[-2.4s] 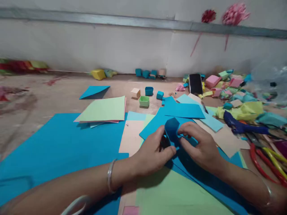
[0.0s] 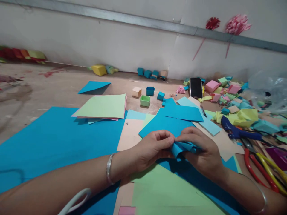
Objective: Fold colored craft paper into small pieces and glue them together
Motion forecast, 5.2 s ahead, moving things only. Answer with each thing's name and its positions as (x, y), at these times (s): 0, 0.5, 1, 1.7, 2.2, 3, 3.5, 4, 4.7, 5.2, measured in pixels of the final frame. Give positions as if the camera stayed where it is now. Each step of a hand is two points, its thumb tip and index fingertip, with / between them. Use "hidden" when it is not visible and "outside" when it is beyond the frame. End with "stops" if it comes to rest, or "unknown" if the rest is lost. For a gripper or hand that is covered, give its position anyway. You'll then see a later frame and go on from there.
folded blue paper box: (181, 148) (182, 148) (180, 147) (184, 148) (183, 150) (177, 147) (180, 151) (181, 155) (178, 145) (179, 148)
left hand: (178, 137)/(173, 142) (179, 141)/(175, 140) (177, 139)/(173, 140) (180, 142)/(178, 142) (179, 143)/(177, 141) (178, 139)/(177, 139) (185, 149)/(179, 143) (184, 145)/(188, 148) (179, 141)/(181, 141) (181, 144)/(182, 143)
right hand: (186, 148)/(177, 142) (182, 146)/(174, 139) (184, 142)/(177, 141) (185, 141)/(189, 140) (185, 145)/(186, 146) (186, 144)/(182, 144) (186, 145)/(181, 147) (188, 145)/(183, 152) (183, 143)/(175, 134) (184, 141)/(184, 149)

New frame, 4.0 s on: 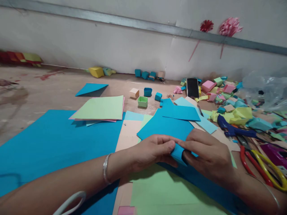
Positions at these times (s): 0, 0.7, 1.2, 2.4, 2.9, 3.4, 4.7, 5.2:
folded blue paper box: (178, 153) (175, 145) (176, 147) (173, 143) (175, 123) (152, 105) stops
left hand: (180, 144)/(185, 147) (176, 141)/(178, 140) (177, 144)/(179, 142) (174, 139)/(176, 139) (165, 128)/(173, 135) (171, 137)/(173, 140) (172, 143)/(173, 141) (172, 144)/(174, 142)
right hand: (185, 144)/(180, 151) (181, 142)/(172, 133) (181, 141)/(182, 148) (179, 137)/(171, 130) (177, 126)/(179, 127) (153, 108)/(154, 110) (157, 100)/(152, 95) (156, 99)/(153, 99)

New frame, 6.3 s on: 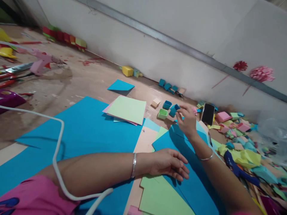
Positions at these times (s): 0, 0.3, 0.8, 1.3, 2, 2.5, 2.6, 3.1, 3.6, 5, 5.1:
folded blue paper box: (172, 113) (169, 120) stops
light blue paper strip: (221, 155) (221, 155) (221, 155) (218, 151) (216, 147) (225, 156) (218, 169) (194, 177) (190, 156) (187, 164) (187, 164)
small blue paper rectangle: (200, 136) (200, 136) (200, 136) (198, 128) stops
left hand: (187, 168)/(187, 164) (189, 166)/(187, 164) (196, 174)/(193, 172) (182, 196)/(191, 177) (184, 195)/(191, 177) (189, 185)/(191, 175) (189, 161)/(189, 156) (181, 159)/(183, 158) (177, 143)/(180, 143) (176, 161)/(170, 163) (176, 161)/(171, 162)
right hand: (177, 113)/(174, 113) (173, 122)/(170, 123) (211, 126)/(206, 126) (212, 137)/(208, 135) (211, 147)/(212, 138) (226, 153)/(220, 145) (214, 159)/(208, 151) (187, 167)/(181, 161) (195, 159)/(194, 161) (195, 172)/(197, 178) (195, 172)/(196, 178)

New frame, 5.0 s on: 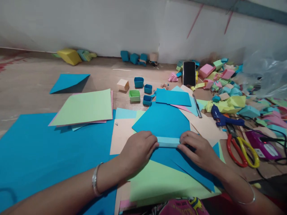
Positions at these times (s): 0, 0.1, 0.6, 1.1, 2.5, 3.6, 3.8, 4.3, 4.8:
light blue paper strip: (168, 142) (169, 142) (168, 143) (168, 143) (172, 147) (172, 144) (171, 144) (170, 141) (171, 140)
left hand: (158, 143)/(154, 146) (158, 143)/(155, 145) (158, 144)/(153, 148) (158, 144)/(152, 148) (163, 146)/(159, 147) (160, 141)/(158, 143) (159, 141)/(158, 144) (158, 139)/(158, 140) (157, 137)/(161, 141)
right hand: (180, 145)/(183, 149) (180, 145)/(182, 149) (179, 145)/(183, 149) (180, 146)/(183, 150) (185, 146)/(186, 150) (186, 141)/(184, 139) (186, 142)/(183, 140) (185, 140)/(181, 140) (185, 140)/(180, 141)

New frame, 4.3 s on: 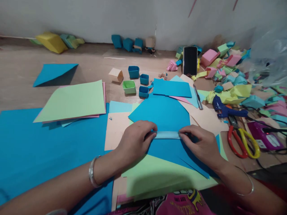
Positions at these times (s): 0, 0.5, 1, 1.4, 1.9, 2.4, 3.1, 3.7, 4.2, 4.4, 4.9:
light blue paper strip: (168, 135) (169, 134) (168, 134) (167, 134) (169, 134) (167, 135) (169, 136) (172, 142) (170, 143) (170, 142) (169, 140)
left hand: (155, 133)/(155, 134) (154, 132)/(158, 135) (156, 137)/(160, 134) (158, 143)/(162, 136) (159, 145)/(165, 137) (144, 149)/(147, 145) (159, 141)/(159, 138) (159, 142)/(160, 141) (159, 147)/(157, 147) (159, 146)/(156, 148) (159, 143)/(154, 146)
right hand: (183, 134)/(179, 133) (184, 133)/(179, 135) (182, 135)/(175, 134) (180, 141)/(172, 135) (184, 146)/(176, 138) (191, 149)/(183, 135) (204, 143)/(196, 141) (188, 145)/(184, 144) (185, 151)/(178, 145) (184, 150)/(179, 147) (180, 144)/(185, 150)

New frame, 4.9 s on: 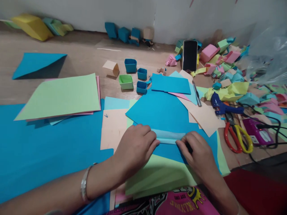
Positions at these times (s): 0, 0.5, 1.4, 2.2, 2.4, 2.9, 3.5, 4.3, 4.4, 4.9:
light blue paper strip: (168, 137) (168, 137) (166, 138) (167, 140) (167, 140) (168, 140) (169, 140) (167, 139) (167, 139) (172, 133)
left hand: (158, 140)/(152, 143) (158, 139)/(150, 142) (153, 141)/(142, 137) (157, 162)/(162, 157) (161, 166)/(161, 148) (162, 164)/(164, 147) (163, 167)/(168, 145) (158, 157)/(155, 153) (153, 152)/(147, 155) (166, 161)/(165, 158)
right hand: (179, 141)/(183, 147) (179, 140)/(184, 148) (180, 142)/(185, 146) (181, 145)/(182, 145) (182, 144)/(181, 144) (182, 155)/(175, 145) (188, 155)/(179, 145) (191, 153)/(182, 141) (192, 153)/(183, 141) (186, 154)/(181, 147)

